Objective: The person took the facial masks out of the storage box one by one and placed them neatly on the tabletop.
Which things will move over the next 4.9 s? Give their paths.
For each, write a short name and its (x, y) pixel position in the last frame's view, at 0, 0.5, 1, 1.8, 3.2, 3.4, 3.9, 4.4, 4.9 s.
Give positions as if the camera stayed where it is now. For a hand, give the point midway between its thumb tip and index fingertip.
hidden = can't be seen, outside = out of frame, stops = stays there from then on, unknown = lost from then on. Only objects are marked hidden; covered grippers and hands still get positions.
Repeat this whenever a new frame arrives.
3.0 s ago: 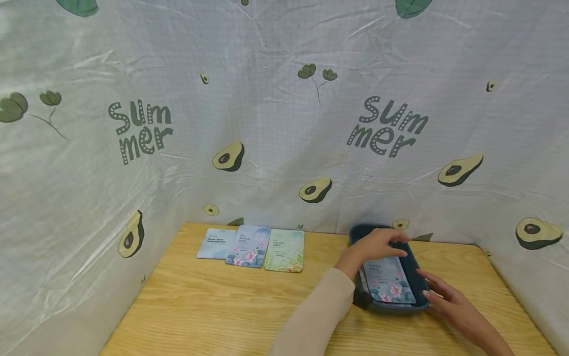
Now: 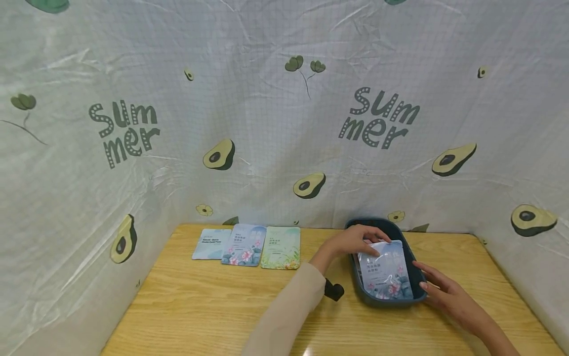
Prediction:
blue floral facial mask packet: (384, 270) (388, 269) (394, 268) (393, 260) (323, 226) (318, 229) (311, 239) (315, 244) (320, 247)
left hand: (381, 249) (373, 246) (391, 242) (390, 246) (317, 216) (313, 219) (308, 229) (313, 235) (317, 240)

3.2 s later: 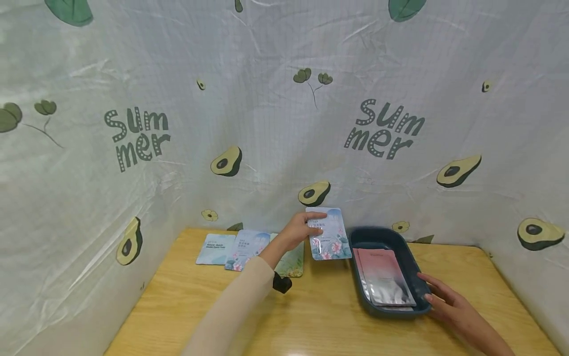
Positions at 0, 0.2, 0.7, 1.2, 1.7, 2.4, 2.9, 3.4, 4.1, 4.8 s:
blue floral facial mask packet: (328, 233) (322, 236) (315, 246) (319, 251) (325, 254) stops
left hand: (322, 223) (317, 226) (312, 235) (316, 242) (321, 247) (319, 248) (315, 242) (312, 237) (337, 224) (384, 229)

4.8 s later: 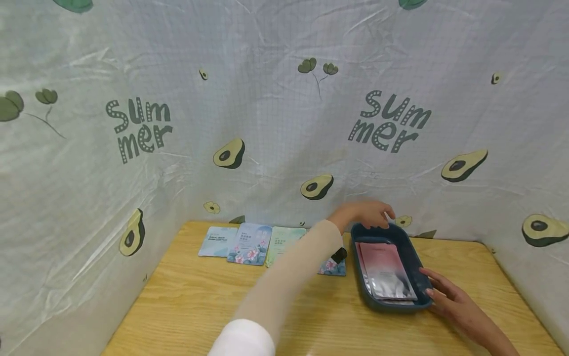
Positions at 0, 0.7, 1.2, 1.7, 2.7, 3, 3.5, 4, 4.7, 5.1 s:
pink and silver facial mask packet: (386, 271) (386, 271) (386, 271) (388, 272) (392, 273) (392, 269) (395, 268) (399, 258) (379, 248) (365, 245)
left hand: (388, 224) (396, 234) (387, 236) (376, 241) (382, 253) (380, 248) (387, 255) (388, 246) (368, 236) (354, 233)

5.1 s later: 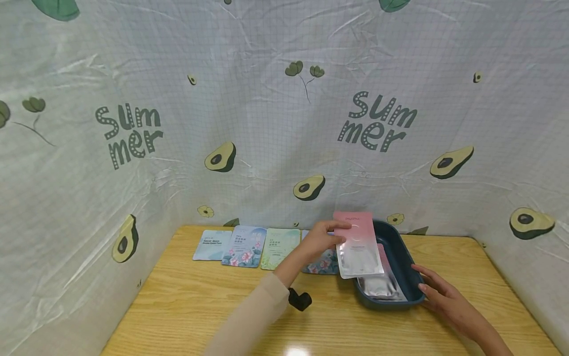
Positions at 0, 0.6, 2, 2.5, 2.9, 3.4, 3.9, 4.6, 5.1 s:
pink and silver facial mask packet: (357, 244) (337, 245) (291, 262) (251, 273) (212, 283) (191, 293) (188, 286) (190, 288) (192, 289)
left hand: (346, 233) (325, 234) (280, 251) (241, 258) (206, 269) (185, 278) (182, 272) (184, 275) (189, 271)

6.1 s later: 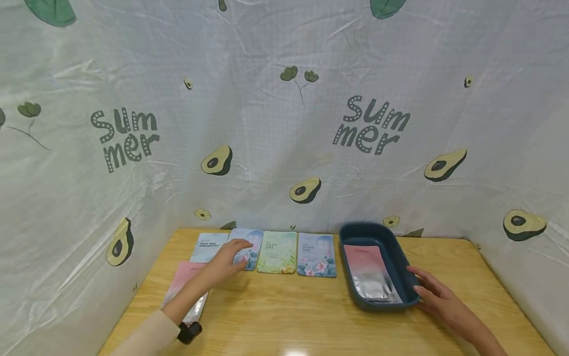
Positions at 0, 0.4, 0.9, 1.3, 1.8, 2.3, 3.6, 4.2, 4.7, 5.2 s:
pink and silver facial mask packet: (371, 274) (371, 274) (371, 274) (371, 274) (371, 274) (371, 274) (371, 274) (371, 274) (377, 272) (382, 269)
left hand: (246, 253) (272, 249) (282, 244) (298, 238) (317, 232) (336, 222) (362, 231) (371, 242) (369, 251) (377, 247)

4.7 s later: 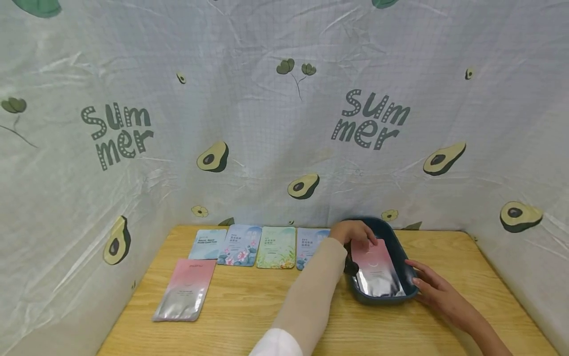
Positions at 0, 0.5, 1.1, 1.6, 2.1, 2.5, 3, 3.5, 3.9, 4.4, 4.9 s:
pink and silver facial mask packet: (375, 267) (381, 265) (383, 263) (382, 263) (377, 244) (364, 247) (338, 245) (305, 247) (278, 253) (244, 270) (230, 288)
left hand: (367, 247) (375, 243) (377, 243) (376, 253) (367, 233) (357, 235) (330, 232) (298, 233) (271, 241) (239, 257) (219, 273)

